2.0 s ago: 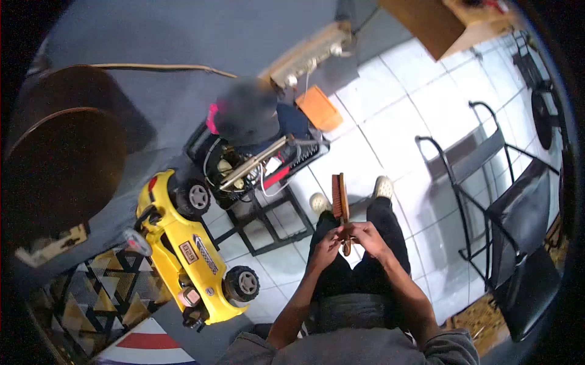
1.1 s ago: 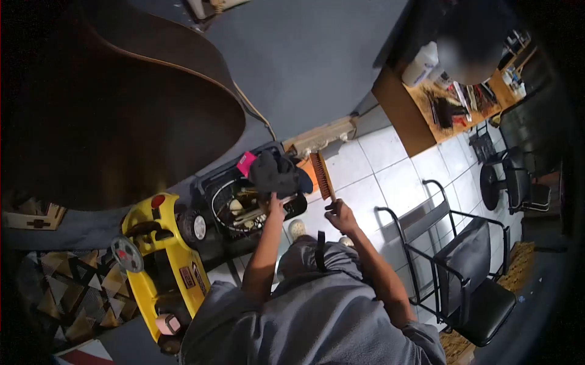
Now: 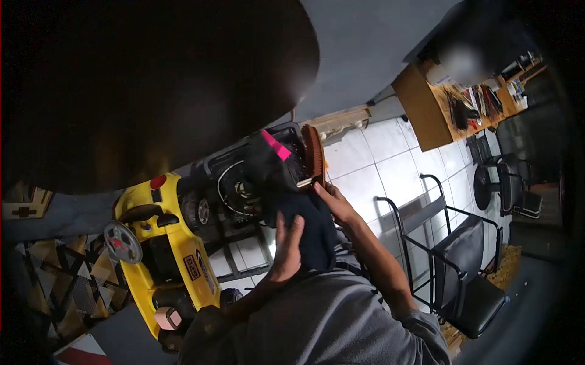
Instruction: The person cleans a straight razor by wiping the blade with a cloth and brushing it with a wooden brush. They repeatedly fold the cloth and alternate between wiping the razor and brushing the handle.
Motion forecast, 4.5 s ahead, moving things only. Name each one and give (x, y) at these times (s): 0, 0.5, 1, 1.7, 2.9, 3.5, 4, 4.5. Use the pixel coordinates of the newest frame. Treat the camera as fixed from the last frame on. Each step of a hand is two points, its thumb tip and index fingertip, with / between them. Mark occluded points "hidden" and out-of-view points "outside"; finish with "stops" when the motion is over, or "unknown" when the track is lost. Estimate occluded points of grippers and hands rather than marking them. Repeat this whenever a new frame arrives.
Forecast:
wooden brush: (316, 164) (408, 195) (436, 274) (445, 318) outside outside (452, 358) (457, 353)
dark navy cloth: (306, 228) (360, 252) (389, 282) (406, 320) outside (413, 363) (424, 359) (425, 357)
left hand: (295, 215)/(290, 203) (367, 251)/(365, 237) (396, 283)/(384, 268) (407, 337)/(417, 327) outside outside outside (436, 362)/(435, 363)
right hand: (314, 187)/(313, 190) (385, 242)/(394, 229) (417, 289)/(421, 288) (424, 331)/(429, 327) outside outside (439, 364)/(441, 362) (449, 361)/(442, 361)

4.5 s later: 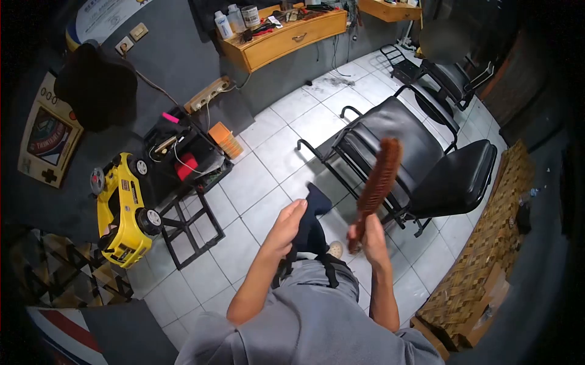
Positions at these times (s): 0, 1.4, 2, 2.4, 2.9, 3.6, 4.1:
wooden brush: (377, 190) hidden (310, 191) (303, 191) (296, 192) (310, 199) (324, 246)
dark navy cloth: (313, 222) (267, 215) (248, 210) (197, 223) (240, 208) (244, 208) (189, 217)
left hand: (305, 201)/(313, 209) (258, 183)/(268, 183) (240, 188)/(248, 193) (176, 186)/(189, 187) (255, 187)/(260, 188) (236, 194)/(248, 193) (154, 186)/(158, 169)
right hand: (372, 213)/(359, 221) (303, 232)/(305, 238) (310, 213)/(301, 232) (321, 248)/(332, 255) (299, 214)/(295, 231) (316, 212)/(309, 232) (327, 248)/(338, 259)

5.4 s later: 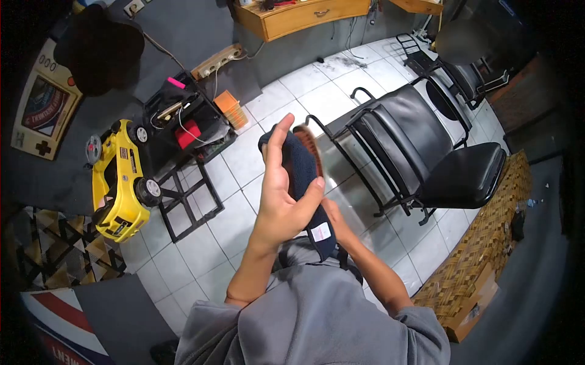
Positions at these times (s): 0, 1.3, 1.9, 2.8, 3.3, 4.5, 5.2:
wooden brush: (314, 164) (302, 206) hidden hidden (266, 99) (284, 132) (290, 154)
dark navy cloth: (302, 182) (163, 193) (131, 202) (201, 58) (245, 35) (176, 51) (168, 53)
left hand: (318, 181)/(287, 122) (171, 199)/(138, 155) (138, 215)/(107, 158) (210, 62)/(157, 48) (251, 39)/(209, 21) (181, 38)/(156, 42) (162, 45)/(136, 52)
right hand: (319, 201)/(309, 208) (308, 210)/(318, 220) (288, 225)/(299, 227) (304, 168)/(314, 173) (278, 106)/(281, 117) (293, 136)/(301, 151) (293, 155)/(303, 163)

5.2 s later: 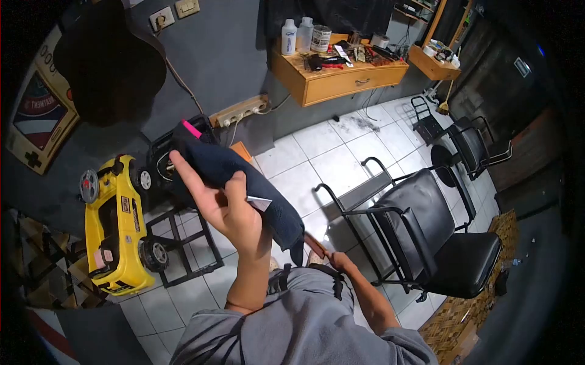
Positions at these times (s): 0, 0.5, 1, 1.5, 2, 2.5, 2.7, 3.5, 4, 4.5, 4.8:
wooden brush: (317, 247) (329, 231) (347, 203) (318, 249) (328, 235) (341, 217) (342, 180) (344, 189) (335, 234) (335, 238) (334, 240)
dark navy cloth: (249, 190) (286, 180) (278, 187) (275, 172) (341, 169) (295, 194) (313, 195) (317, 194) (328, 202) (338, 179) (337, 202)
left hand: (240, 173)/(178, 152) (302, 161)/(240, 136) (297, 167)/(242, 150) (296, 152)/(239, 131) (356, 158)/(310, 126) (313, 159)/(260, 129) (340, 167)/(292, 135) (351, 194)/(354, 152) (323, 194)/(318, 142) (349, 194)/(349, 140) (334, 198)/(329, 147)
right hand: (322, 251)/(328, 256) (297, 242)/(297, 248) (355, 223)/(345, 242) (325, 254)/(332, 259) (326, 233)/(324, 244) (351, 233)/(348, 247) (352, 222)/(342, 244) (336, 234)/(334, 237) (342, 242)/(343, 256) (329, 238)/(332, 243) (342, 247)/(343, 260)

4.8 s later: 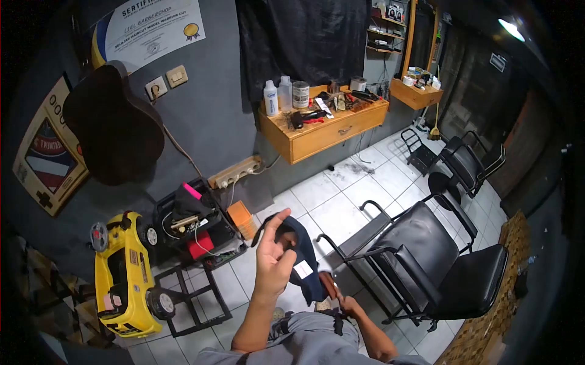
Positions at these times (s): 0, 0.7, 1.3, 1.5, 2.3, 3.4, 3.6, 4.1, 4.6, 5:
wooden brush: (330, 287) (332, 301) (331, 298) (330, 297) (327, 297) (318, 289) (330, 296) (325, 255) (342, 263) (346, 261)
dark navy cloth: (299, 255) (308, 259) (312, 255) (311, 264) (317, 273) (310, 257) (297, 256) (317, 269) stops
left hand: (296, 252)/(288, 211) (298, 256)/(297, 212) (319, 261)/(320, 239) (300, 256)/(301, 238) (316, 245)/(309, 242) (302, 245)/(303, 230) (285, 233)/(278, 221) (326, 248)/(327, 242) (317, 253)/(314, 249) (319, 252)/(320, 247)
right hand: (338, 292)/(340, 304) (328, 299)/(337, 304) (318, 283)/(318, 288) (332, 293)/(338, 302) (332, 298)/(339, 304) (322, 290)/(327, 293) (336, 298)/(341, 305) (328, 277)/(318, 279) (350, 275)/(344, 290) (323, 295)/(325, 304)

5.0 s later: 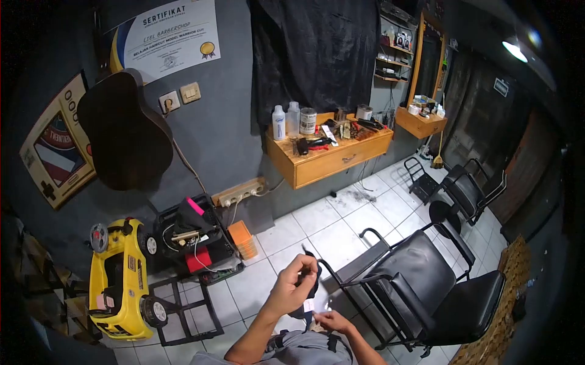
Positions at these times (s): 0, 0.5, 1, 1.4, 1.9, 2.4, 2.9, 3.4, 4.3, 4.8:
wooden brush: (340, 286) (345, 283) (330, 327) (333, 292) (322, 310) (325, 296) (330, 277) (313, 318) (305, 317) hidden
dark navy cloth: (308, 292) (309, 317) (307, 299) (321, 301) (300, 290) (306, 281) (305, 274) (281, 279) (243, 287) (242, 241)
left hand: (314, 275)/(315, 271) (322, 295)/(327, 294) (299, 279)/(310, 278) (327, 290)/(333, 289) (295, 276)/(302, 266) (313, 272)/(318, 262) (310, 279)/(308, 252) (279, 267)/(269, 236) (241, 275)/(219, 238) (252, 280)/(235, 238)
right hand: (316, 317)/(317, 326) (350, 296)/(338, 311) (330, 326)/(339, 331) (335, 300)/(331, 316) (330, 317)/(336, 325) (311, 310)/(313, 318) (337, 293)/(330, 305) (318, 322)/(325, 325) (311, 320)/(318, 327) (274, 295)/(269, 304)

